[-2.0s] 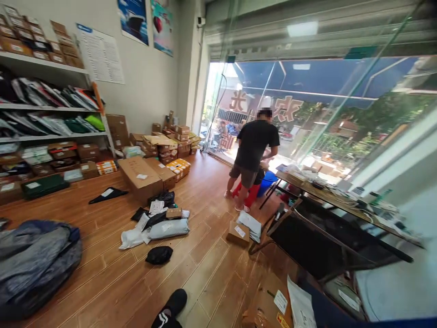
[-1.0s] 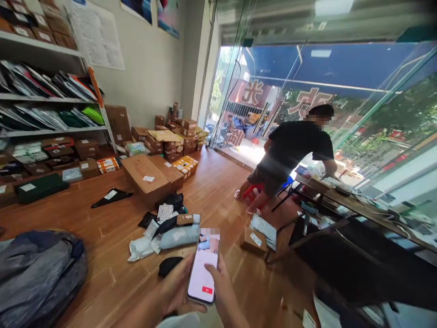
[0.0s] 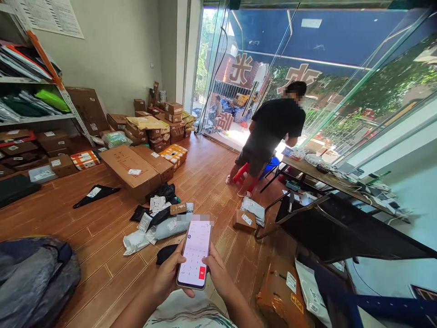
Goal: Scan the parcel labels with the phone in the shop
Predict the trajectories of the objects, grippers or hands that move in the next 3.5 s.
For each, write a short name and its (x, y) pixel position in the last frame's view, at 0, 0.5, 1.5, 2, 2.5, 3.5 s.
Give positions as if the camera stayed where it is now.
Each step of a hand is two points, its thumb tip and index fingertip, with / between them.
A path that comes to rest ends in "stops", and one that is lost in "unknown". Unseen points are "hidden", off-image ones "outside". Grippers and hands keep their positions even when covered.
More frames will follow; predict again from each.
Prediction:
smartphone: (195, 254) (196, 251) (191, 239) (216, 206) (243, 172) (211, 128)
left hand: (187, 257)/(186, 236) (189, 250)/(186, 232) (178, 258)/(187, 224) (212, 217)/(206, 198) (239, 181)/(232, 173) (208, 134)/(205, 133)
right hand: (203, 259)/(196, 240) (194, 273)/(196, 238) (199, 246)/(192, 226) (223, 207)/(215, 198) (250, 162)/(241, 168) (213, 120)/(210, 125)

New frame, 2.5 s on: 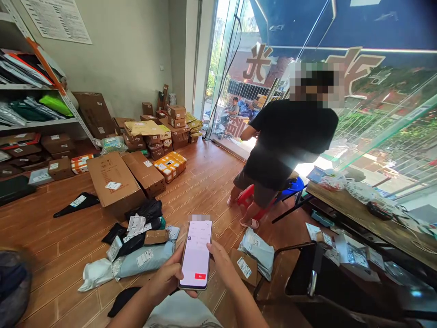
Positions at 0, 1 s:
smartphone: (197, 253) (190, 145)
left hand: (179, 280)/(190, 236) (184, 153)/(186, 149)
right hand: (206, 243)/(196, 243) (192, 135)/(189, 141)

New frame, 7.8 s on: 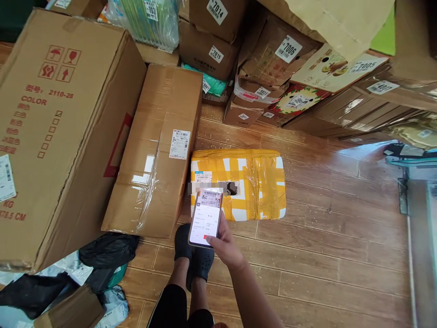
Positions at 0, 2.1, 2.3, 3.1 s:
smartphone: (206, 217) (107, 261) (116, 223) (154, 160)
right hand: (205, 238)/(209, 207) (106, 274)/(130, 235) (123, 219)/(134, 207) (163, 149)/(159, 153)

